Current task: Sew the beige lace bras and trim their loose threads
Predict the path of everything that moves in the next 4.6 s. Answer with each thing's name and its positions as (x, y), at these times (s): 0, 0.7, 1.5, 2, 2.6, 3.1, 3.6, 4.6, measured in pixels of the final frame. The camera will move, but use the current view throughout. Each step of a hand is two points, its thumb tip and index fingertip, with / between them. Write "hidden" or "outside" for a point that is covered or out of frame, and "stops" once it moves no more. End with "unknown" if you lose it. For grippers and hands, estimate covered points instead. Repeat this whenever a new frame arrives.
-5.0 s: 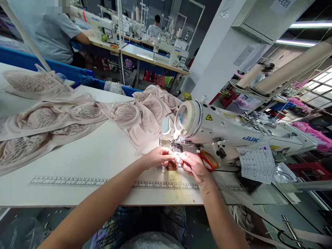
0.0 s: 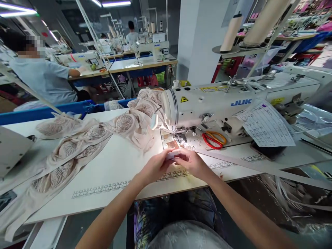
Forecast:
beige lace bra: (138, 129) (135, 126) stops
grey-white label strip: (173, 156) (159, 155) stops
left hand: (172, 160)/(176, 152) (156, 124)/(157, 122) (160, 123)/(159, 121) (153, 138)/(158, 138) (164, 135)/(164, 140) (170, 136)/(172, 141) (171, 138)/(172, 143) (169, 136)/(171, 138)
right hand: (175, 157)/(170, 155) (198, 140)/(194, 138) (201, 139)/(197, 137) stops

